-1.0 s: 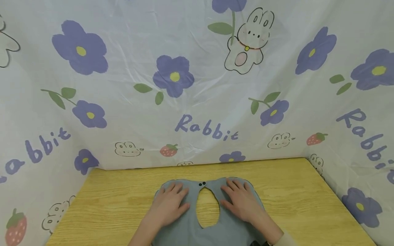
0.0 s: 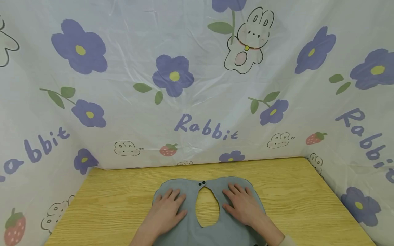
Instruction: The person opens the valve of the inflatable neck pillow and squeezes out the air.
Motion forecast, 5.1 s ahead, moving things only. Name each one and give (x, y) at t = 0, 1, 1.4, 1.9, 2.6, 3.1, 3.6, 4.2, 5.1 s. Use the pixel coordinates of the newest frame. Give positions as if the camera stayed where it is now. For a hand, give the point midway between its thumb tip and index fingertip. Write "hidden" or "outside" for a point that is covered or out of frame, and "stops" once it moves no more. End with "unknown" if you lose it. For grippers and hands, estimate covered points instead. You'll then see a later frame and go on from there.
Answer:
left hand: (182, 202) (181, 214) (182, 215) (183, 213) (182, 222) (181, 224) (182, 226) (186, 235) (200, 245)
right hand: (217, 196) (220, 202) (221, 202) (225, 204) (225, 209) (225, 209) (226, 214) (221, 220) (208, 232)

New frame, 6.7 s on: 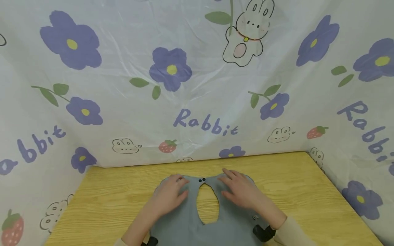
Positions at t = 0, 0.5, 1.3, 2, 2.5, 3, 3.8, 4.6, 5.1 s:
left hand: (185, 186) (187, 185) (188, 189) (184, 193) (185, 199) (185, 199) (185, 206) stops

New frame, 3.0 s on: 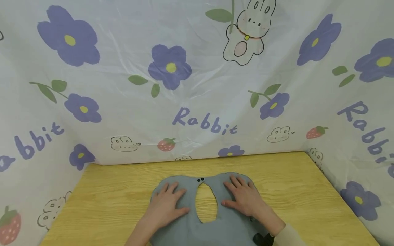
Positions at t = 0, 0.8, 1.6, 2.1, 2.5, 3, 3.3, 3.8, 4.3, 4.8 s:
left hand: (183, 198) (183, 204) (182, 205) (182, 207) (182, 214) (181, 216) (180, 217) (185, 229) (184, 230) (190, 233)
right hand: (217, 190) (222, 194) (222, 196) (222, 198) (222, 201) unknown

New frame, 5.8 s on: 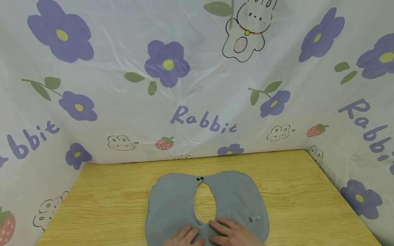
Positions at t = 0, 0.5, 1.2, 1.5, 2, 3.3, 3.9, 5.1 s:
left hand: (201, 245) (199, 243) (181, 189) (183, 185) (185, 187) (184, 189) (183, 197) (178, 216)
right hand: (205, 242) (209, 227) (217, 185) (213, 181) (211, 185) (215, 188) (217, 194) (218, 204)

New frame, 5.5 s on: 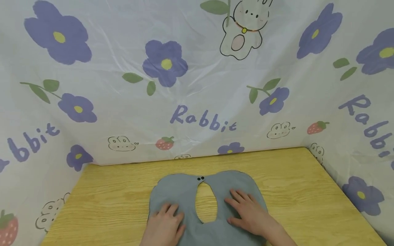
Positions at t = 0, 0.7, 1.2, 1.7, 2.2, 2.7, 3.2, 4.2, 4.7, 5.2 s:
left hand: (179, 223) (181, 226) (181, 230) (182, 232) (192, 234) unknown
right hand: (220, 208) (220, 205) (212, 216) (214, 215) (209, 223) (206, 230) (206, 231) (207, 182) (209, 183) (210, 183)

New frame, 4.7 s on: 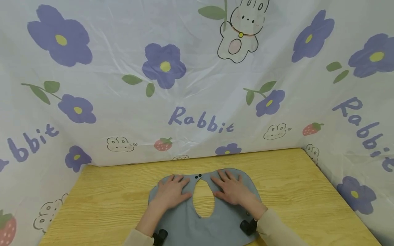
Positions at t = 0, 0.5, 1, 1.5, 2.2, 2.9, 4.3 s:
left hand: (186, 185) (185, 186) (185, 186) (181, 195) (182, 196) (180, 206) (178, 231)
right hand: (207, 183) (208, 183) (210, 182) (215, 193) unknown

